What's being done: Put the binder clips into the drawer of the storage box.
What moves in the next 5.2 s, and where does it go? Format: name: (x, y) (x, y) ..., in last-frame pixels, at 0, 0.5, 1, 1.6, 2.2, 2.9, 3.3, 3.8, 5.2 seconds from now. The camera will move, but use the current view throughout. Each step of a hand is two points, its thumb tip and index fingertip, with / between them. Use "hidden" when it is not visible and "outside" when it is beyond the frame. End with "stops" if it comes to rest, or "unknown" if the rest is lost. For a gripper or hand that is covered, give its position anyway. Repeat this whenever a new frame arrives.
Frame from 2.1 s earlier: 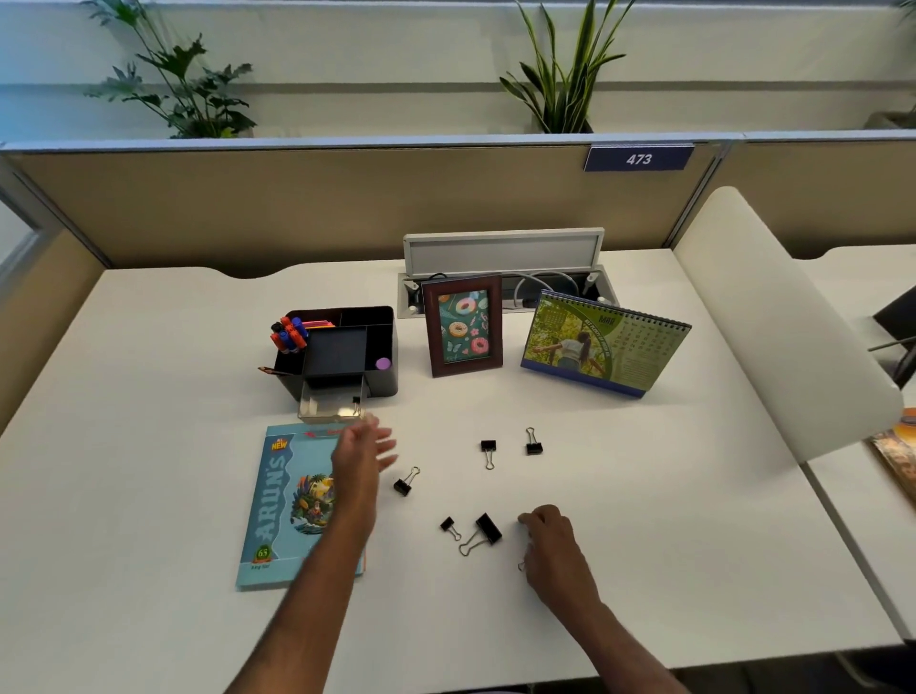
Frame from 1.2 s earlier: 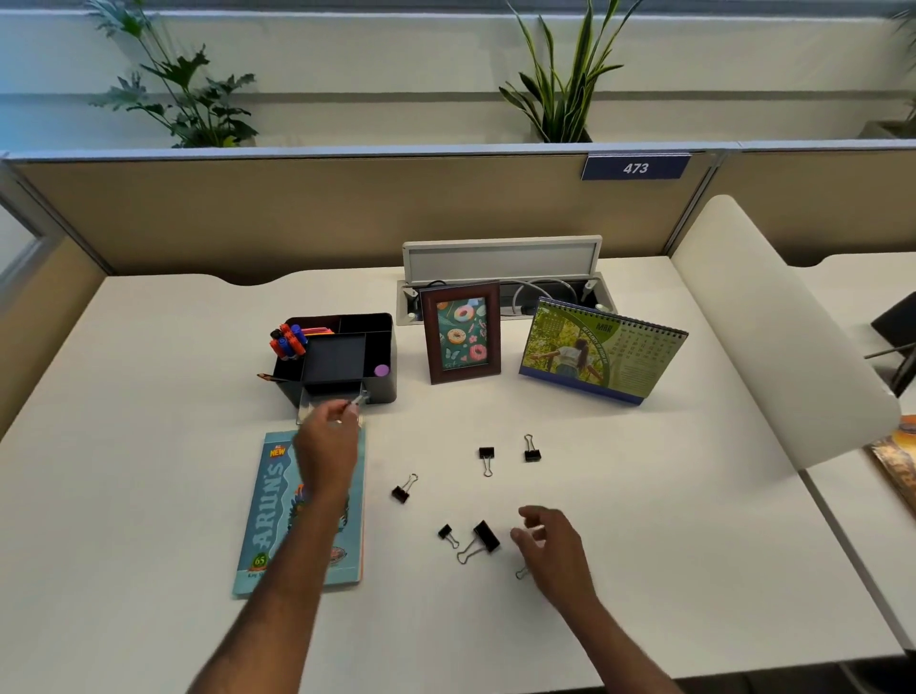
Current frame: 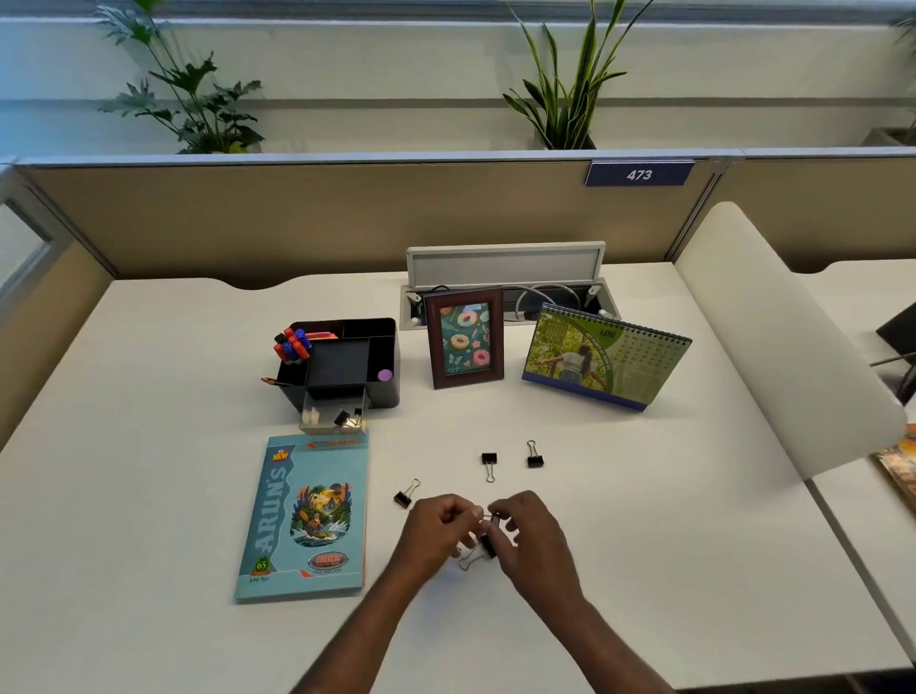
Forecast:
black binder clip: (492, 519) (341, 415) hidden hidden hidden hidden hidden hidden hidden
large black binder clip: (484, 548) (484, 548) (482, 546) (491, 524) (487, 515) (340, 404) (345, 405) hidden hidden
black binder clip: (534, 458) (534, 458) (534, 458) (534, 458) (534, 458) (534, 458) (534, 458) (532, 458) (471, 463)
left hand: (477, 512)/(479, 522) (332, 397)/(334, 406) (322, 408)/(322, 406) (446, 500)/(446, 512) (456, 503)/(460, 511) (316, 408)/(317, 411) (312, 404)/(316, 412) (323, 421)/(319, 414) (449, 445)/(453, 454)
right hand: (485, 527)/(490, 514) (490, 556)/(493, 525) (494, 562)/(479, 516) (494, 547)/(490, 526) (489, 539)/(496, 493) (497, 548)/(506, 500) (501, 546)/(511, 500) (528, 475)/(535, 455) (469, 475)/(469, 461)

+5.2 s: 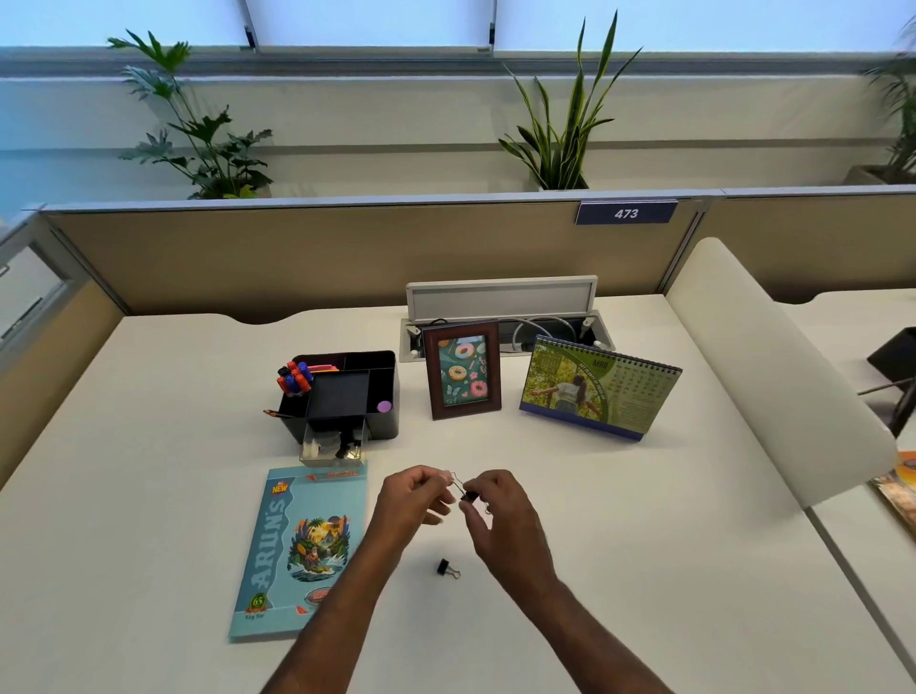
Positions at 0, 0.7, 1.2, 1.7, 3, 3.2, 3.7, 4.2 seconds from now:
black binder clip: (467, 492) (338, 441) (341, 443) hidden hidden hidden hidden hidden
small black binder clip: (445, 568) (445, 568) (445, 568) (444, 568) (380, 463) (333, 440) (330, 445) hidden
left hand: (446, 475)/(450, 484) (320, 436)/(318, 443) (312, 446)/(316, 447) (348, 467)/(351, 466) (382, 461)/(382, 469) (325, 433)/(324, 443) (322, 441)/(320, 450) (360, 460)/(358, 461)
right hand: (465, 505)/(465, 491) (477, 558)/(484, 527) (455, 572)/(459, 541) (443, 577)/(451, 555) (445, 532)/(457, 499) (468, 523)/(477, 491) (487, 517)/(484, 480) (500, 526)/(490, 509)

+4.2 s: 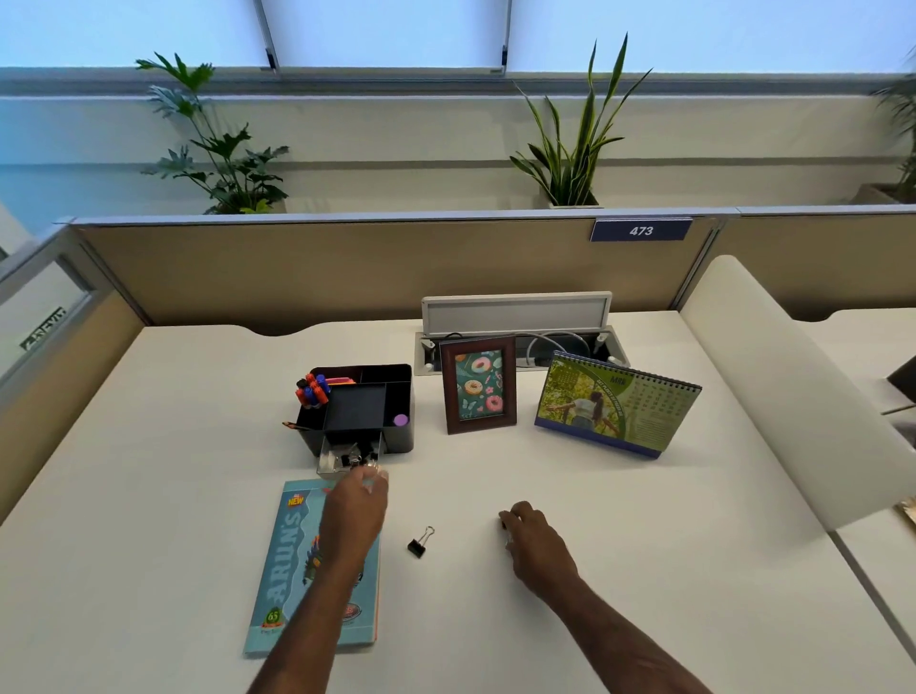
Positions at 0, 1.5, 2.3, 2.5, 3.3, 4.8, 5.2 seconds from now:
black binder clip: (504, 522) (354, 454) (341, 460) hidden hidden hidden hidden
black binder clip: (419, 544) (419, 544) (419, 544) (416, 548) (433, 563) (422, 522) (360, 476)
left hand: (379, 474)/(376, 475) (340, 453)/(346, 465) (327, 456)/(328, 456) (340, 474)/(341, 472) (380, 514)/(383, 511) (411, 519)/(413, 525) (355, 474)/(352, 478)
right hand: (517, 544)/(507, 526) (495, 559)/(491, 543) (441, 556)/(438, 535) (430, 555)/(419, 524) (453, 611)/(453, 584) (410, 530)/(419, 519) (386, 506)/(400, 475)

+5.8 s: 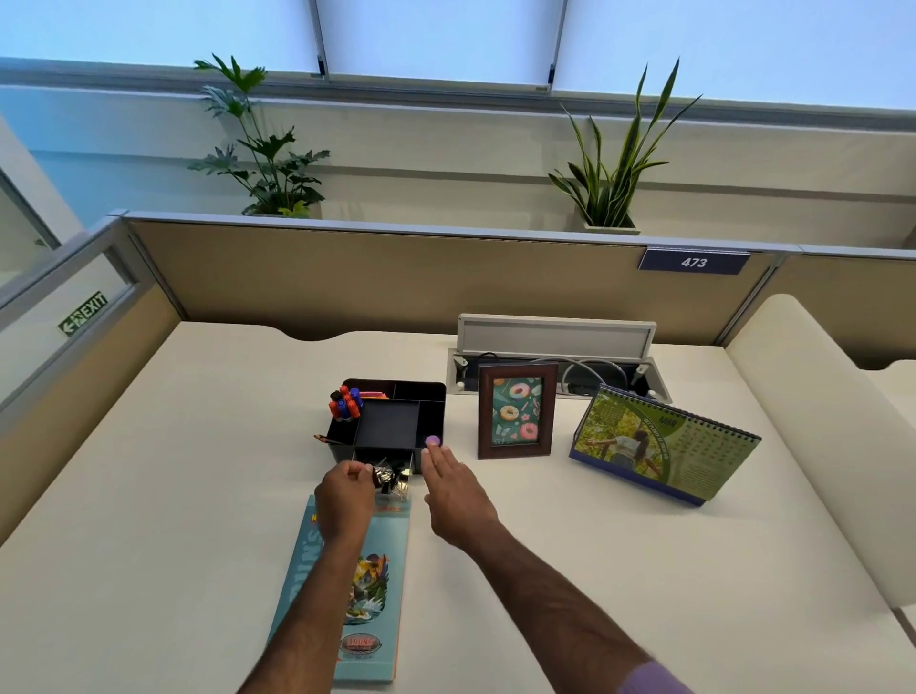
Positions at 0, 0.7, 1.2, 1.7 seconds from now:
clear plastic drawer: (384, 478) (379, 474) (385, 460) (386, 458)
left hand: (366, 468)/(369, 475) (375, 497)/(383, 500) (386, 471)/(386, 462) (393, 468)/(394, 461)
right hand: (431, 494)/(428, 444) (447, 502)/(428, 446) (450, 506)/(427, 447) (439, 495)/(427, 445)

